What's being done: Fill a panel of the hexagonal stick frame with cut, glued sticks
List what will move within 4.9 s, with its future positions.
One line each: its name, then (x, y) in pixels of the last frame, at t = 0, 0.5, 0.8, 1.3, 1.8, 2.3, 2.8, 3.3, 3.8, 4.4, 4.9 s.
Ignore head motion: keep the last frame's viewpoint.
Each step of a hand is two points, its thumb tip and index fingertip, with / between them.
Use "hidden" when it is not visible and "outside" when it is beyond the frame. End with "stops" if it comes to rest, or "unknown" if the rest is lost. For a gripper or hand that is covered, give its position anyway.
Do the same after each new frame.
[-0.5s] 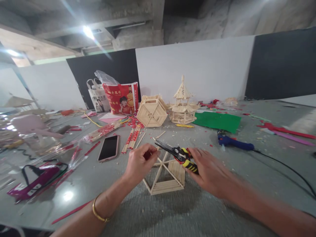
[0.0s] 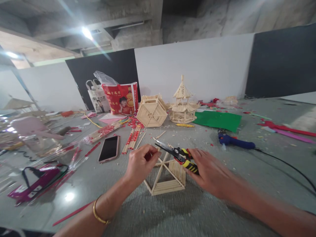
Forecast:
yellow and black snips: (181, 156) (182, 157) (182, 155) (182, 158) (182, 155) (182, 153) (183, 154) (182, 151) (195, 142) (198, 146) (198, 146)
short wooden stick: (159, 151) (158, 152) (158, 150) (157, 150) (159, 150) (159, 147) (159, 149) (157, 141) (167, 161) (174, 176) (173, 178)
left hand: (158, 153)/(156, 157) (157, 152)/(156, 156) (158, 150)/(158, 154) (156, 152)/(158, 154) (157, 152)/(159, 153) (157, 151)/(158, 153) (158, 151)/(160, 152) (155, 146)/(155, 152) (169, 163)/(167, 165) (171, 178)/(173, 180) (171, 180)/(173, 182)
right hand: (186, 168)/(185, 155) (190, 169)/(185, 157) (192, 167)/(186, 155) (190, 170)/(182, 158) (190, 166)/(183, 153) (188, 165)/(183, 156) (190, 165)/(183, 152) (188, 160)/(184, 154) (191, 146)/(200, 140) (184, 162)/(181, 154) (183, 167)/(180, 161)

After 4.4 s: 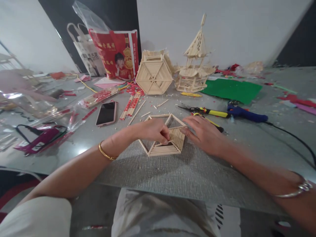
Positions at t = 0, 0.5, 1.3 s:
right hand: (182, 130)/(180, 123) (180, 134)/(177, 129) (178, 136)/(175, 128)

